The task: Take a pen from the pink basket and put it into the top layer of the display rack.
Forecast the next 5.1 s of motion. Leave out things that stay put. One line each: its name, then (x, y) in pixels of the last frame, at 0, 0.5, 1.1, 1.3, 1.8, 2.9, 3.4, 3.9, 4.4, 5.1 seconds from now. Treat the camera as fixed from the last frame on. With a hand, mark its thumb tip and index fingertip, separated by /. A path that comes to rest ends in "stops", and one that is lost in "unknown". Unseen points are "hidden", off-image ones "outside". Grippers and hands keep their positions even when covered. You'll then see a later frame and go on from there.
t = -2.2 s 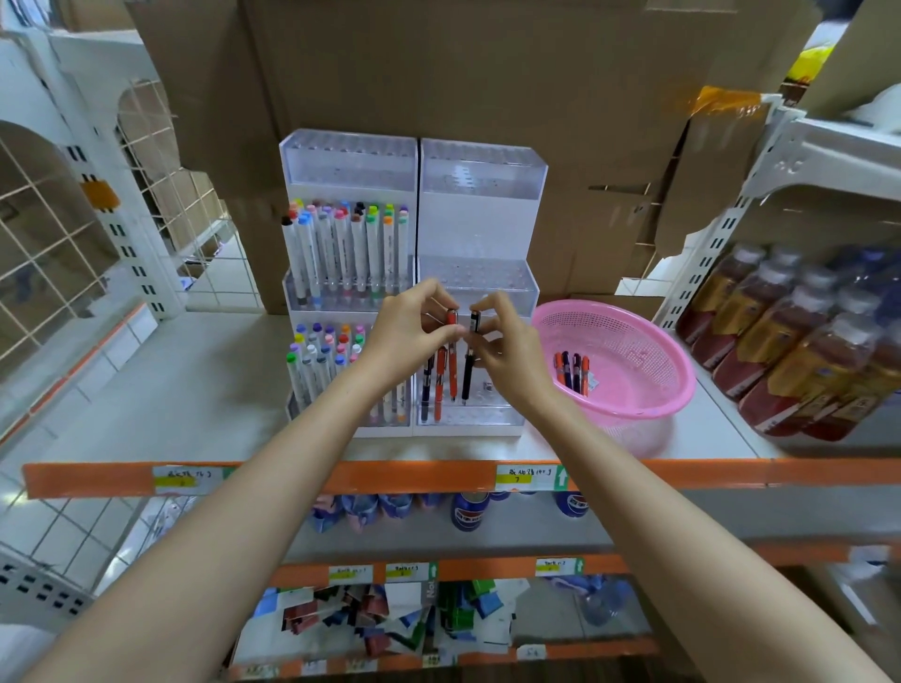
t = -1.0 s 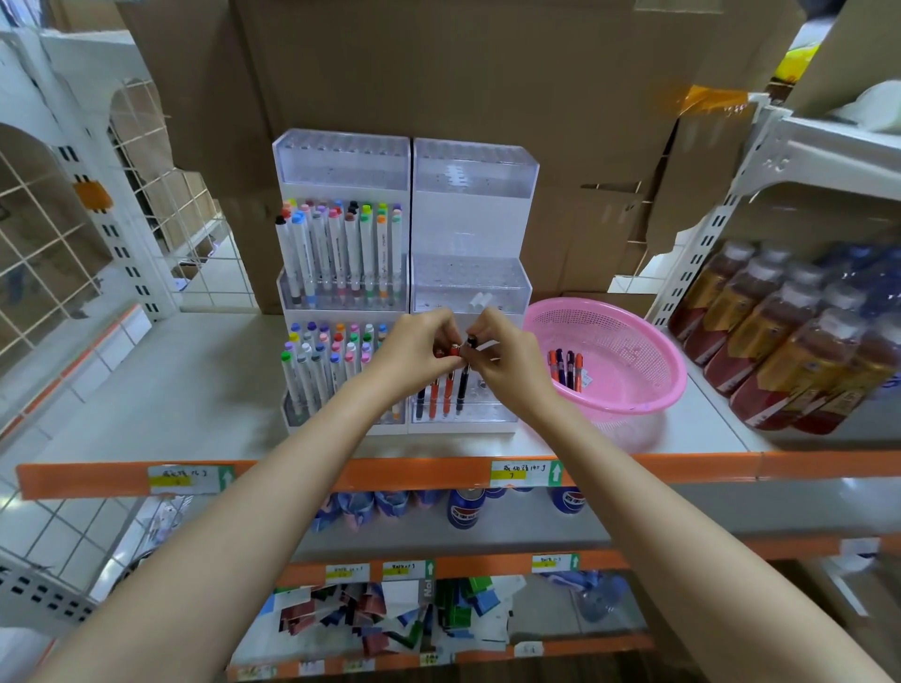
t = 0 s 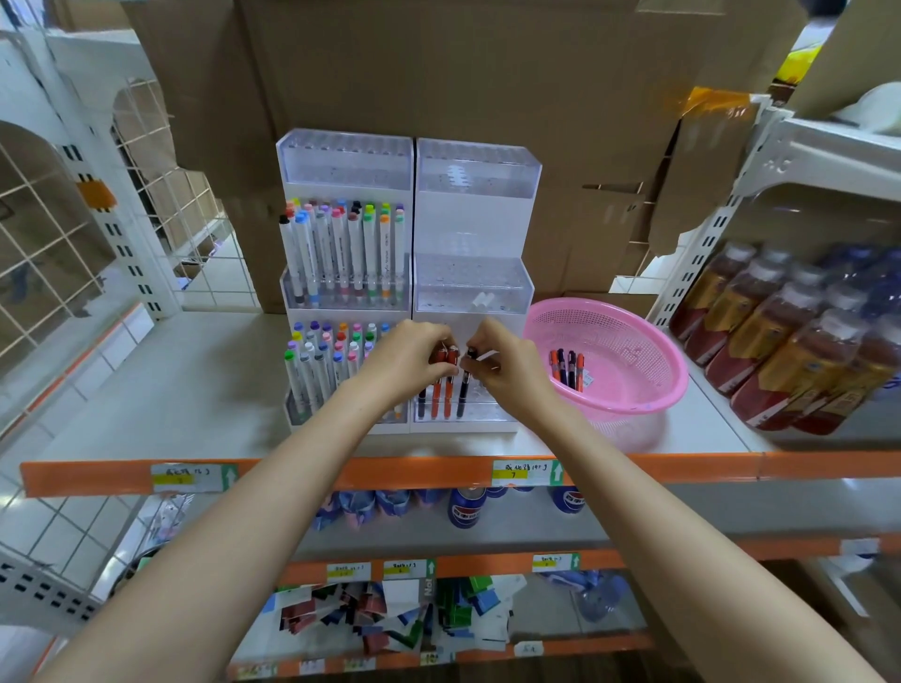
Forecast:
red pen: (555, 366) (555, 366) hidden hidden hidden (556, 324) (493, 337) (475, 342) (479, 351) (478, 380)
red pen: (580, 370) (580, 370) (580, 370) (580, 370) (580, 384) (581, 325) (508, 335) (500, 344) (491, 343) (498, 353)
left hand: (459, 368)/(453, 354) (469, 358)/(464, 334) (584, 358)/(583, 346) (584, 363)/(579, 351) (566, 373)/(561, 360) (568, 306)/(568, 278) (502, 309)/(498, 291) (490, 323)/(488, 304) (490, 327)/(488, 309) (492, 356)/(490, 336)
right hand: (466, 360)/(476, 351) (469, 354)/(476, 332) (602, 362)/(595, 339) (610, 367)/(603, 342) (576, 374)/(575, 365) (576, 311)/(580, 265) (510, 321)/(503, 284) (506, 336)/(494, 300) (493, 334)/(486, 301) (506, 348)/(498, 314)

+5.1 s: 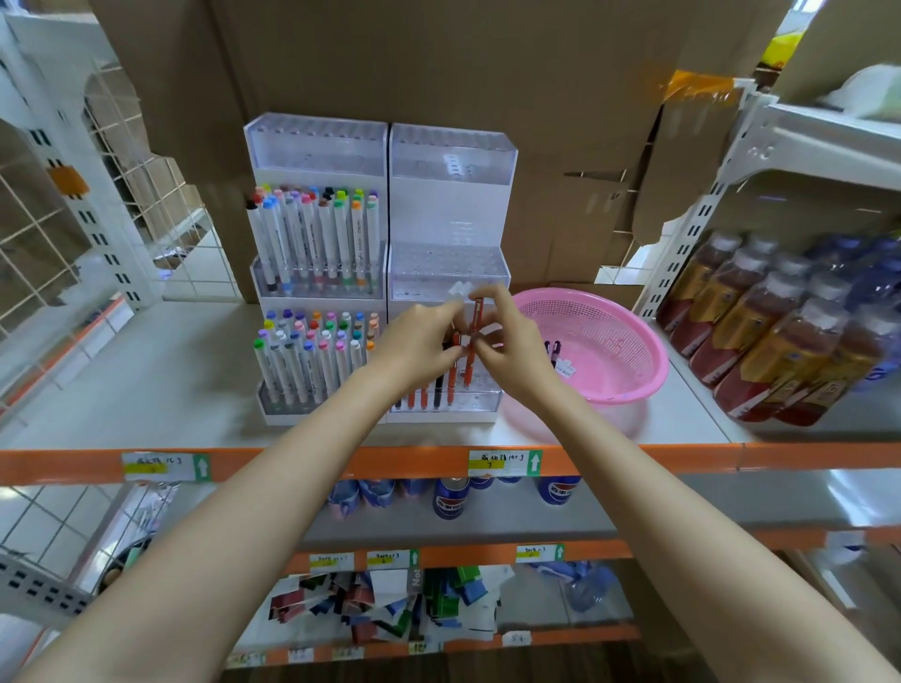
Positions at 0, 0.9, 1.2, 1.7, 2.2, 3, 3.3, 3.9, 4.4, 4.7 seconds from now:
red pen: (472, 342) (468, 361) (466, 371) stops
black pen: (548, 351) (548, 351) (548, 351) (548, 351) (548, 351) (548, 351) (548, 351) (578, 364) (592, 328) (587, 306)
black pen: (556, 355) (556, 355) (556, 355) (556, 355) (556, 355) (556, 355) (556, 355) (570, 374) (592, 349) (588, 323)
left hand: (465, 345)/(463, 325) (461, 352)/(467, 324) (466, 345)/(449, 334) (454, 350)/(437, 345) (468, 340)/(460, 323) (568, 350)/(570, 348) (547, 365)/(549, 360) (557, 374)/(552, 371) (565, 331)/(566, 288) (559, 292)/(566, 255)
right hand: (480, 337)/(472, 302) (473, 350)/(470, 322) (470, 358)/(472, 343) (468, 363)/(468, 348) (487, 361)/(472, 338) (589, 358)/(574, 344) (572, 367)/(560, 339) (568, 359)/(574, 357) (573, 335)/(566, 314) (582, 311)/(572, 278)

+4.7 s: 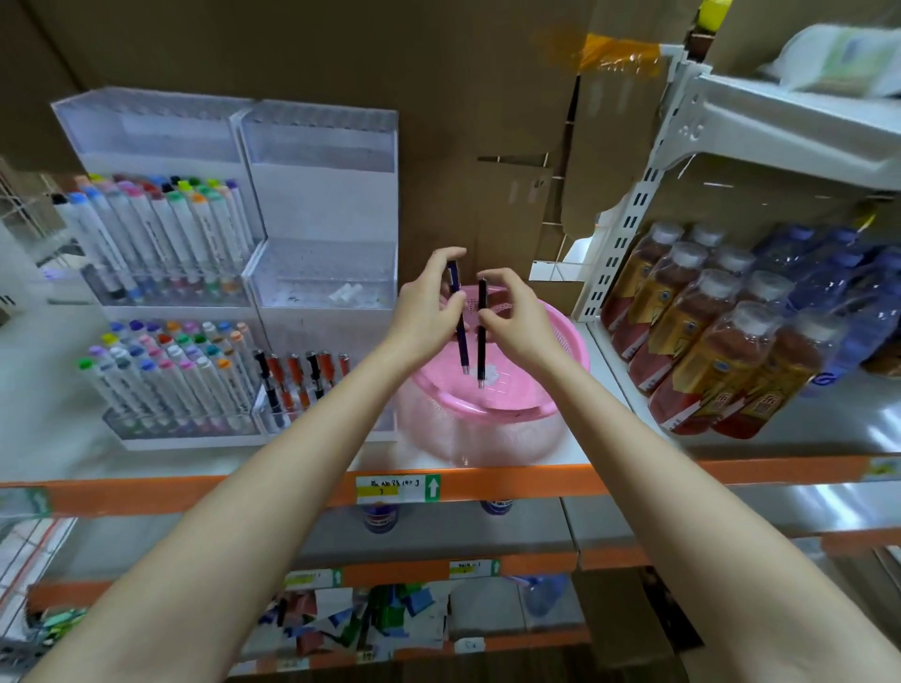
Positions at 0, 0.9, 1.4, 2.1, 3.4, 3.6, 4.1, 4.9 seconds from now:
black pen: (459, 317) (289, 350) (298, 370) (312, 403) (304, 412) (304, 412) (302, 418) (274, 449)
black pen: (481, 332) (362, 351) (377, 352) (373, 354) (357, 388) (358, 394) (358, 400) hidden
left hand: (456, 296)/(464, 253) (348, 306)/(353, 283) (362, 330)/(363, 310) (369, 373)/(371, 351) (354, 350)/(359, 343) (354, 350)/(360, 343) (353, 350)/(358, 343) (320, 393)/(319, 326)
right hand: (488, 316)/(477, 278) (374, 329)/(368, 289) (388, 331)/(385, 294) (386, 335)/(382, 298) (389, 368)/(369, 339) (388, 371)/(374, 346) (382, 377)/(375, 358) (368, 403)/(342, 325)

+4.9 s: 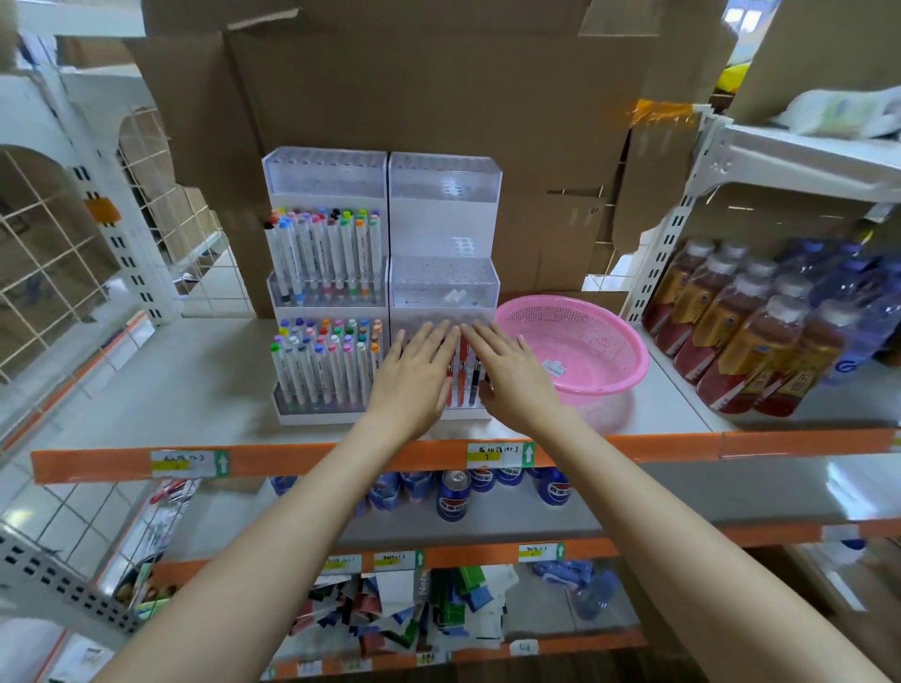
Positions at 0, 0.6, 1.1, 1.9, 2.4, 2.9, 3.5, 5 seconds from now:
left hand: (452, 369)/(452, 316) (431, 367)/(432, 318) (428, 346)/(431, 328) (413, 342)/(420, 325) (427, 341)/(424, 337) (410, 346)/(418, 322) (395, 350)/(408, 319) (393, 346)/(402, 329)
right hand: (485, 378)/(468, 317) (464, 382)/(448, 321) (448, 344)/(443, 330) (442, 343)/(439, 338) (450, 350)/(444, 336) (461, 348)/(451, 332) (474, 352)/(463, 332) (484, 351)/(485, 346)

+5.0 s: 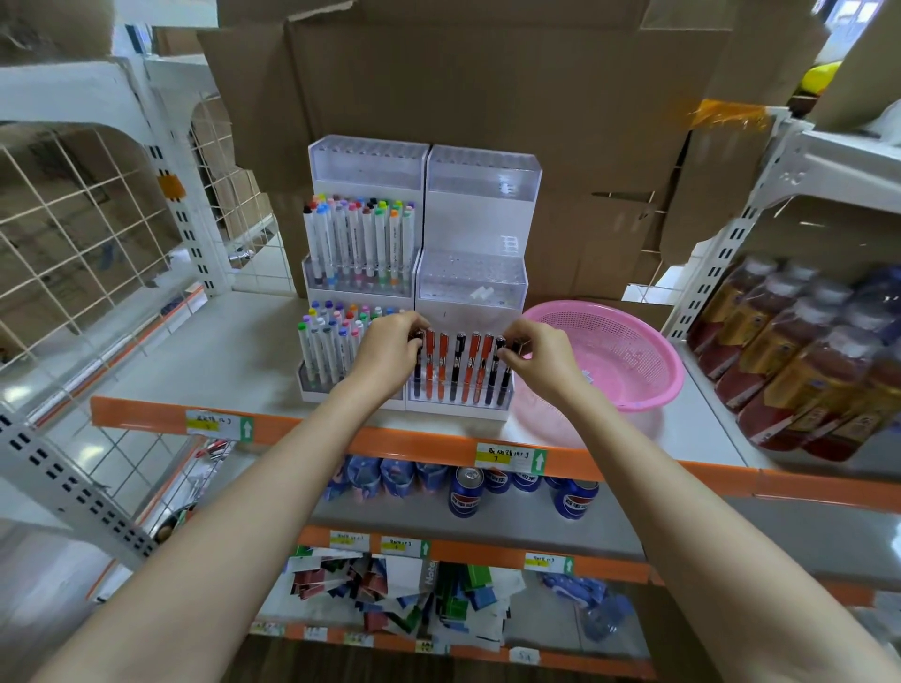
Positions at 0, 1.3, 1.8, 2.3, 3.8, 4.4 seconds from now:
left hand: (413, 337)/(424, 321) (332, 346)/(338, 307) (327, 336)/(340, 303) (332, 318)/(345, 297) (348, 214)/(357, 200) (341, 209)/(352, 195)
right hand: (504, 351)/(504, 347) (379, 339)/(366, 297) (344, 336)/(353, 294) (341, 319)/(349, 293) (376, 222)/(384, 193) (360, 220)/(373, 203)

